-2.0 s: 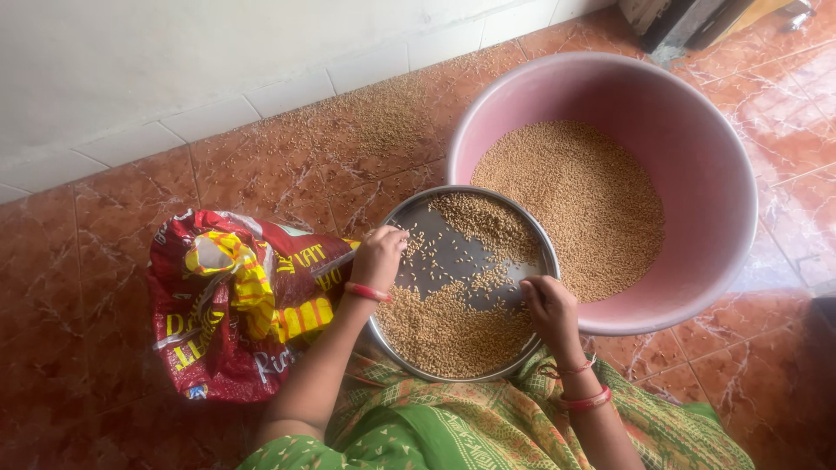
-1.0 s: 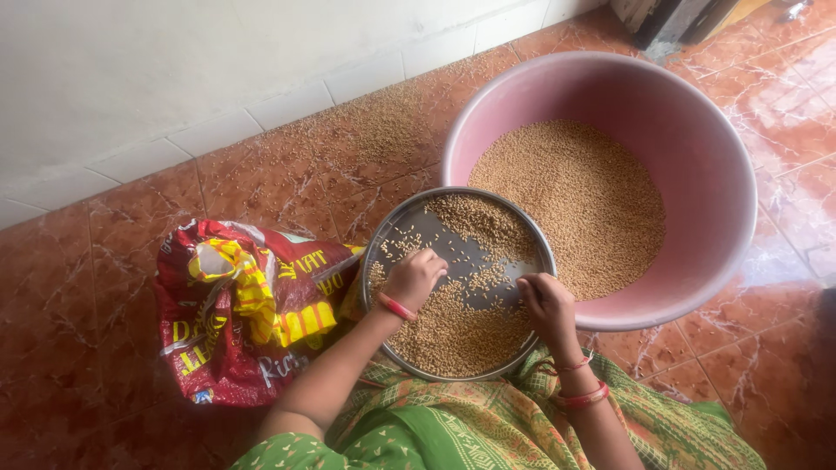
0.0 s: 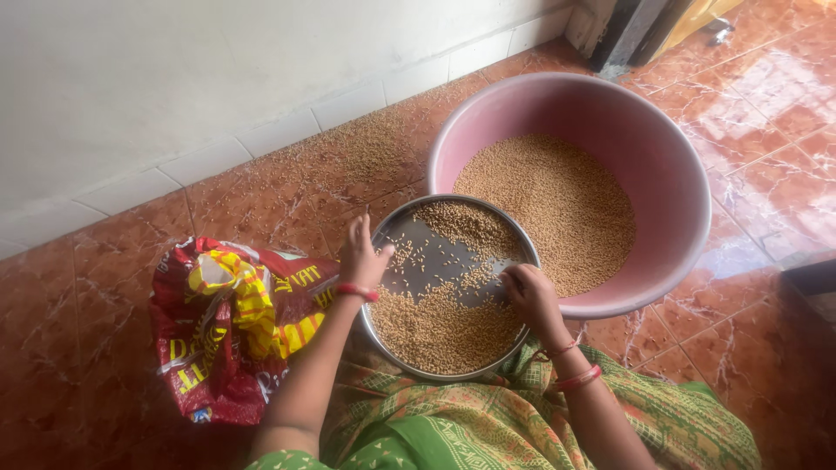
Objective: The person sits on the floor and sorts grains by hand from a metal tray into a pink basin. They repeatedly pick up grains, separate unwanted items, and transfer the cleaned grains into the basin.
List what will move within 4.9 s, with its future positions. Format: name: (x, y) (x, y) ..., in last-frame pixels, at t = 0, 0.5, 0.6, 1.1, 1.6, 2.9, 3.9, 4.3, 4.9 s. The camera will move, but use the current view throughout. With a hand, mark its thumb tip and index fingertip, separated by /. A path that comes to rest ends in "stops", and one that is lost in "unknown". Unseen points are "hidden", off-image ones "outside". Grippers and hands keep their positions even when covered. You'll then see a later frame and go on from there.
left hand: (388, 243)/(361, 212) (374, 280)/(370, 253) (373, 278)/(368, 253) (372, 270)/(368, 251) (369, 269)/(366, 252) (464, 271)/(458, 270) (491, 271)/(486, 274) (426, 242)/(423, 247) (469, 303)/(468, 304)
right hand: (502, 277)/(506, 276) (458, 280)/(443, 272) (462, 287)/(451, 285) (525, 232)/(527, 226) (464, 307)/(442, 290) (529, 274)/(527, 267) (533, 279)/(530, 272) stops

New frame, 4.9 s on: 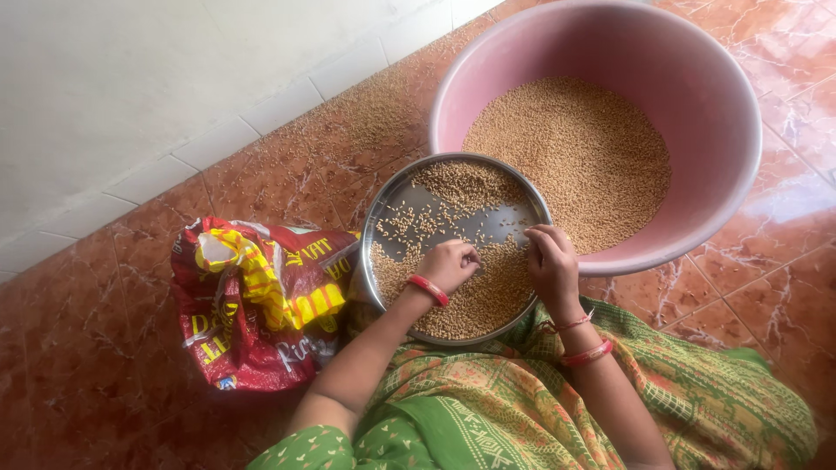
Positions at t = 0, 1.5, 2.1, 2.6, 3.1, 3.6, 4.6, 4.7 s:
round steel tray: (456, 248) (453, 239) (453, 235) (455, 229) (455, 230) (454, 234) stops
left hand: (474, 265)/(475, 265) (470, 267)/(467, 263) (421, 201)/(420, 193) (414, 169)/(415, 172) (484, 249)/(476, 212) (513, 246)/(516, 234) (463, 203)/(465, 197) (471, 220)/(473, 212)
right hand: (531, 240)/(529, 233) (529, 236)/(525, 228) (530, 232)/(525, 224) (532, 230)/(525, 220) (533, 230)/(527, 221) (531, 230)/(530, 221) (552, 228)/(550, 217) (551, 229)/(550, 218)

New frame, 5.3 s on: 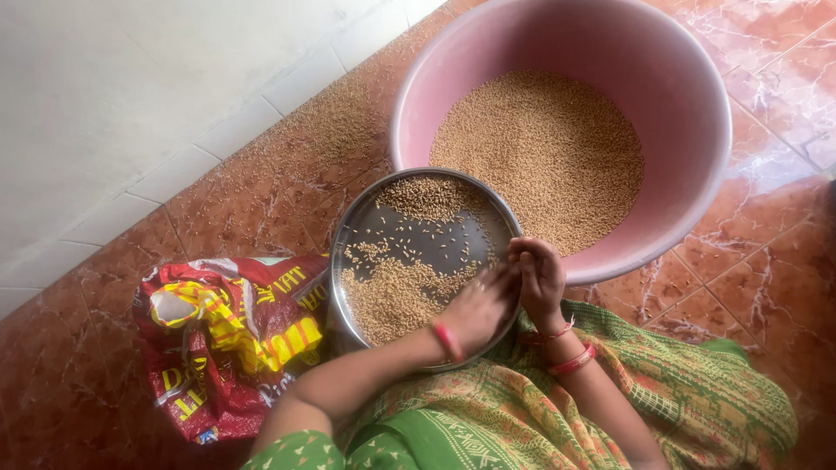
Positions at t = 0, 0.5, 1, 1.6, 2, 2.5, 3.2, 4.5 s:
left hand: (506, 307)/(519, 278) (394, 251)/(400, 247) (448, 284)/(447, 281) (453, 288)/(448, 286) (453, 286)/(447, 290) (386, 235)/(386, 231) (422, 234)/(418, 230) (419, 221)/(424, 217)

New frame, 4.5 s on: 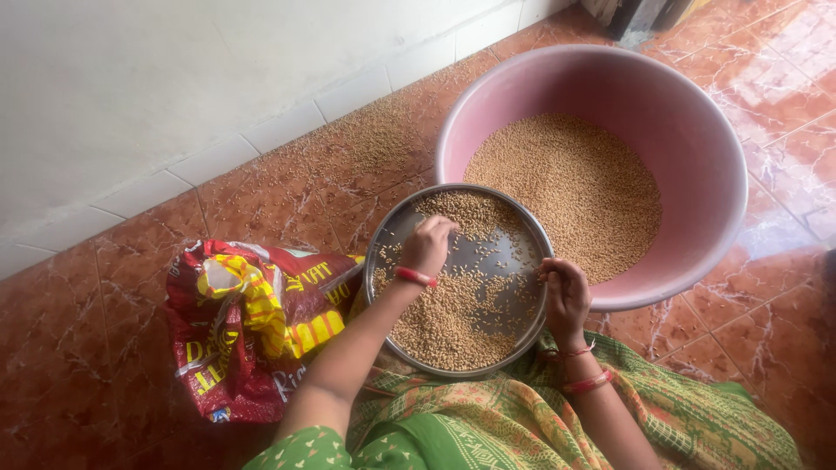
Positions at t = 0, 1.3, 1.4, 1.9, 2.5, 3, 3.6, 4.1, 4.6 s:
left hand: (451, 230)/(456, 226) (467, 238)/(464, 238) (473, 238)/(467, 237) (450, 226)/(449, 227) (460, 219)/(455, 225) (483, 260)/(476, 258) (482, 246)/(483, 246) (478, 249)/(476, 253) (496, 263)/(493, 261)

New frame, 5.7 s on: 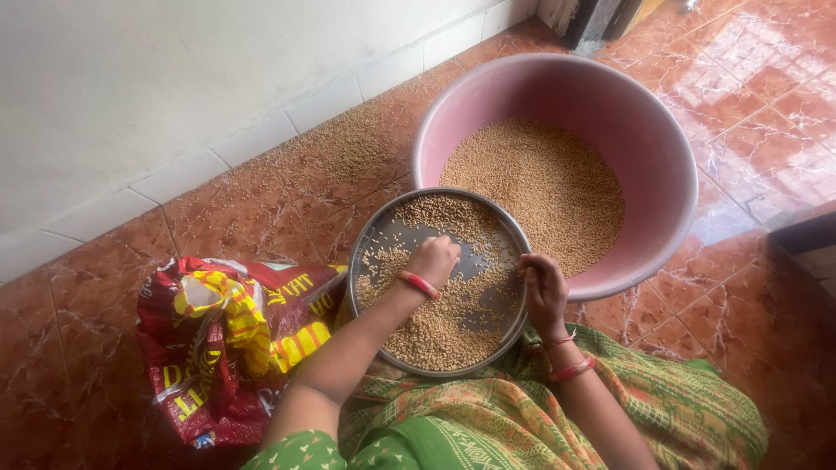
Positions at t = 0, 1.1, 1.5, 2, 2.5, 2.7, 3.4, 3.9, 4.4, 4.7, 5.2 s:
left hand: (456, 257)/(451, 257) (437, 263)/(435, 262) (447, 270)/(442, 271) (477, 235)/(481, 233) (459, 284)/(460, 289) (421, 245)/(425, 241) (467, 261)/(464, 257) (446, 247)/(444, 250) (452, 268)/(448, 268) (374, 204)/(375, 194) (450, 284)/(446, 281)

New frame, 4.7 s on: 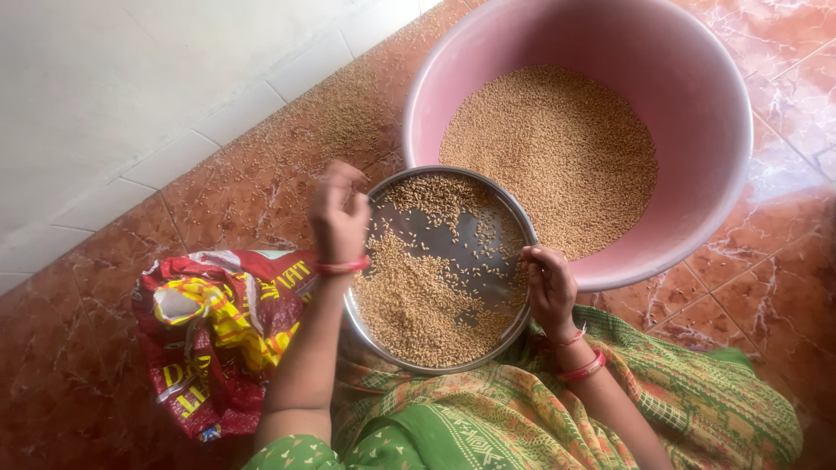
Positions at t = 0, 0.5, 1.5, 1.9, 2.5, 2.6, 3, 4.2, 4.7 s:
left hand: (360, 192)/(360, 181) (454, 269)/(450, 266) (469, 250)/(469, 251) (471, 245)/(466, 245) (446, 222)/(445, 227) (370, 183)/(371, 171) (474, 234)/(474, 230) (480, 235)/(478, 235) (488, 239)/(486, 240)

